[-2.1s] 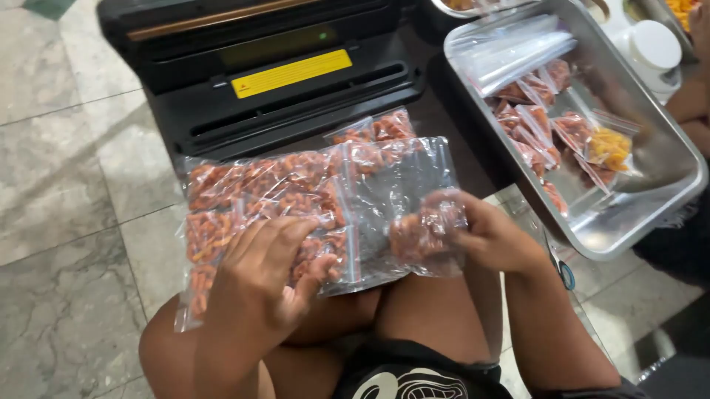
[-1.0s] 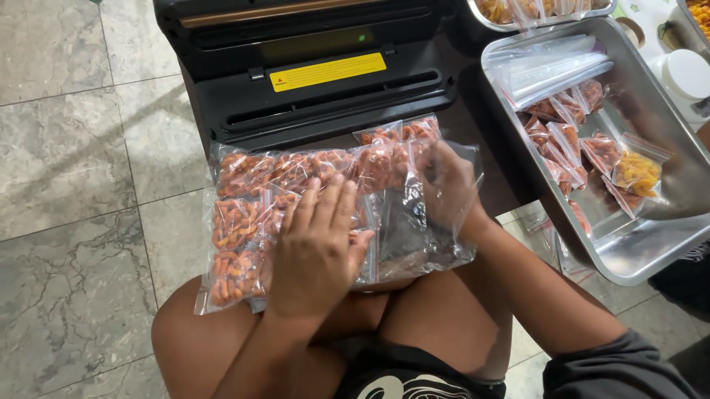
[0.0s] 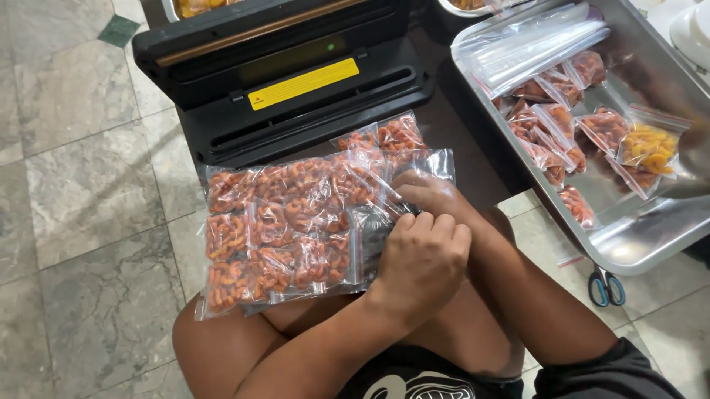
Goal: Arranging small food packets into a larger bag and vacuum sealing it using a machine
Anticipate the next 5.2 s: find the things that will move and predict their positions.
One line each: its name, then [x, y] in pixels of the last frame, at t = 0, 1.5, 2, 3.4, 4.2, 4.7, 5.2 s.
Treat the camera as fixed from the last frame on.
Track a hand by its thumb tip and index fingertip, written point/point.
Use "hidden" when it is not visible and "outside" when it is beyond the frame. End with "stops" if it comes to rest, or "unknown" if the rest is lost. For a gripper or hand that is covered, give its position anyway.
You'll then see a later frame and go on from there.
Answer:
small packet of red snacks: [399, 134] [399, 134] [399, 131] hidden hidden [531, 250] [427, 219]
left hand: [457, 248]/[451, 249] [374, 242]/[349, 189] [377, 247]/[350, 192] [360, 251]/[343, 203] [379, 252]/[368, 198] [390, 228]/[368, 179] [423, 263]/[424, 239]
right hand: [390, 214]/[392, 204] [506, 235]/[459, 236] [389, 148]/[405, 111] [433, 256]/[414, 241] [414, 234]/[387, 185] [514, 249]/[529, 227] [447, 238]/[470, 190]

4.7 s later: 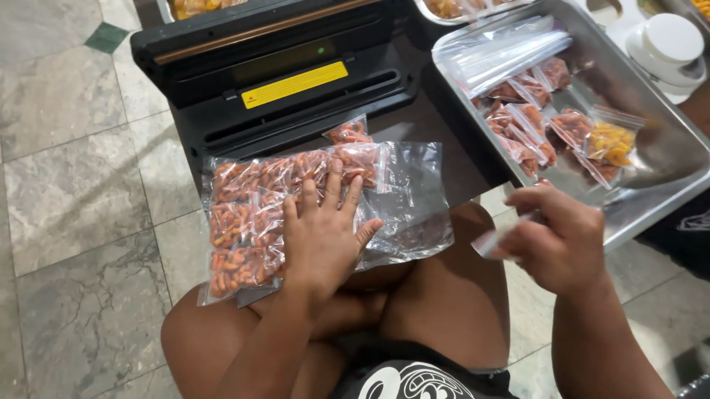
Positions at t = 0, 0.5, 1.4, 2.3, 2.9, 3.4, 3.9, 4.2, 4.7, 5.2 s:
small packet of red snacks: [510, 235] [412, 203] [349, 208] [371, 241] [378, 231] [398, 234] [502, 185] [457, 185] [394, 197] [369, 193]
left hand: [380, 219]/[358, 174] [411, 234]/[412, 218] [355, 226]/[349, 193] [377, 291]/[379, 218] [367, 253]/[360, 194] [381, 253]/[380, 240] [340, 221]/[351, 222] [320, 211]/[310, 185] [333, 216]/[320, 175] [340, 214]/[341, 189]
right hand: [494, 232]/[507, 211] [433, 219]/[453, 175] [384, 203]/[400, 206] [387, 246]/[393, 246] [394, 249]/[404, 217] [407, 245]/[416, 217] [515, 197]/[526, 206] [467, 188]/[470, 188] [412, 194]/[409, 183] [373, 202]/[368, 195]

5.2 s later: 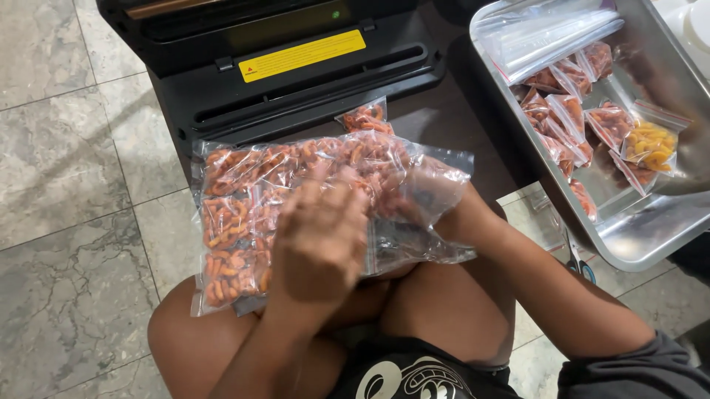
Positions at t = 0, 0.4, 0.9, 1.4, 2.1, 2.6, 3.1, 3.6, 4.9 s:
small packet of red snacks: [365, 119] [365, 119] [365, 119] [365, 119] [355, 118] [457, 60] [488, 94] [380, 241] [455, 262]
left hand: [359, 221]/[361, 192] [385, 233]/[384, 215] [389, 237]/[383, 217] [388, 239]/[390, 207] [368, 242]/[374, 209] [372, 246]/[372, 212] [376, 251]/[381, 206] [382, 264]/[371, 211] [408, 281]/[390, 304]
right hand: [394, 205]/[387, 195] [420, 191]/[420, 183] [427, 180]/[405, 151] [552, 176]/[513, 167] [349, 124]/[378, 101] [464, 71]/[488, 25] [500, 88]/[533, 78] [399, 261]/[399, 230] [451, 236]/[459, 234]

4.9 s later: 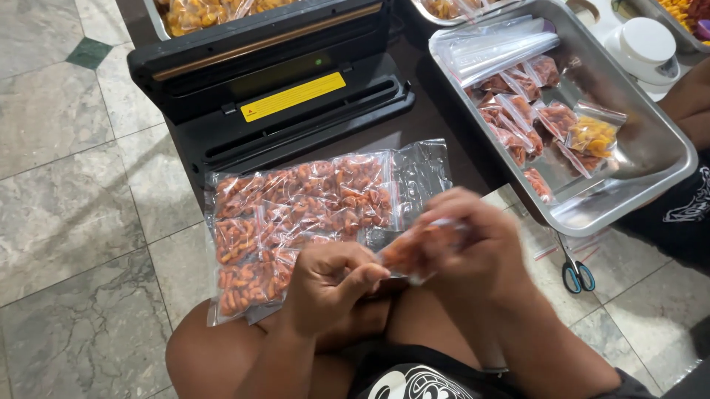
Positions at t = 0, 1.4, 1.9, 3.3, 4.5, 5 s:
small packet of red snacks: [419, 248] [459, 219] [430, 237] [390, 246] stops
left hand: [383, 268]/[372, 292] [444, 275]/[434, 259] [451, 274]/[451, 266] [372, 257]/[378, 265] [413, 235]/[384, 187] [371, 184]/[381, 149]
right hand: [418, 230]/[427, 230] [452, 232]/[448, 203] [422, 250]/[428, 236] [526, 249]/[514, 247] [403, 214]/[411, 161] [463, 270]/[481, 297]

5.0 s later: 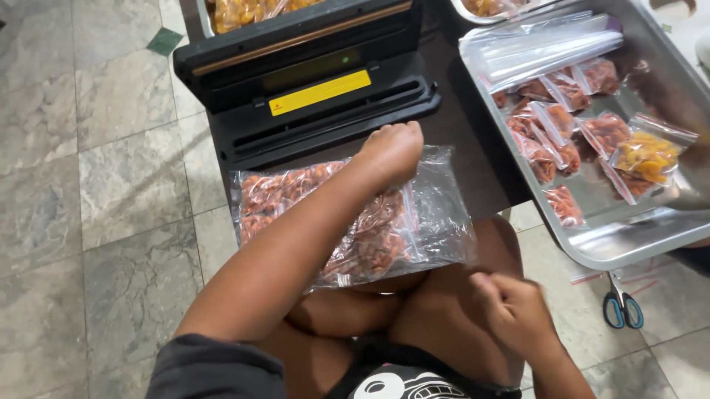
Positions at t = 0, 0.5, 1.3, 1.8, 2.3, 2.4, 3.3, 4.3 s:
large clear plastic bag: [353, 218] [358, 220] [383, 213] [375, 159] [363, 152] [362, 153] [353, 160] [346, 151]
small packet of red snacks: hidden hidden [369, 171] [332, 131] [316, 134] [315, 131] [308, 142] [298, 140]
small packet of red snacks: [385, 208] [388, 201] [397, 195] [366, 128] [347, 127] [345, 125] [339, 133] [329, 128]
small packet of red snacks: [385, 248] [392, 246] [423, 224] [392, 133] [367, 124] [367, 122] [363, 133] [350, 120]
left hand: [393, 179]/[409, 143] [431, 150]/[410, 151] [389, 120]/[380, 128] [308, 70]/[314, 90] [287, 103]/[290, 117] [284, 99]/[285, 110] [263, 88]/[262, 74] [240, 50]/[224, 37]
right hand: [477, 279]/[493, 310] [454, 252]/[450, 253] [466, 198]/[461, 204] [431, 71]/[430, 66] [405, 66]/[410, 43] [407, 72]/[407, 44] [400, 52]/[387, 45] [383, 6]/outside

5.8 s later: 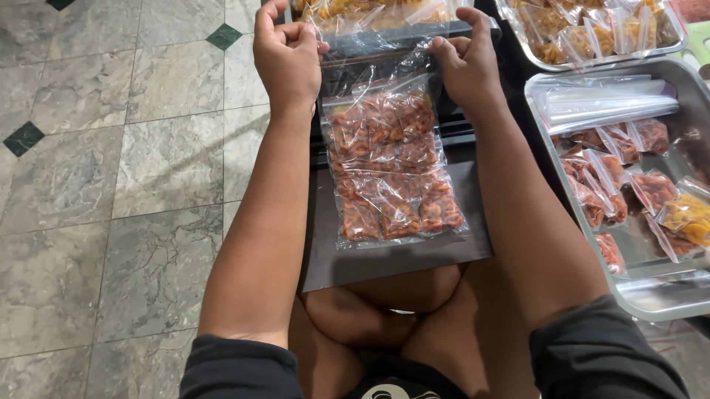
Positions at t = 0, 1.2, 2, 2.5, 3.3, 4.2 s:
large clear plastic bag: [388, 139] [392, 135] [391, 135] [408, 185] [409, 196] [408, 209]
small packet of red snacks: [348, 124] [350, 130] [352, 122] [370, 172] [369, 180] [365, 196]
small packet of red snacks: [382, 116] [387, 119] [385, 120] [405, 170] [402, 172] [398, 184]
small packet of red snacks: [416, 111] [427, 116] [420, 118] [438, 169] [436, 169] [435, 179]
left hand: [305, 26]/[291, 5] [319, 66]/[325, 52] [327, 87]/[328, 105] [346, 137]/[354, 146] [346, 159]/[348, 166] [289, 151]/[271, 144]
right hand: [438, 41]/[455, 15] [472, 43]/[466, 27] [441, 72]/[456, 75] [457, 134]/[454, 126] [466, 135]/[469, 125] [489, 135]/[503, 100]

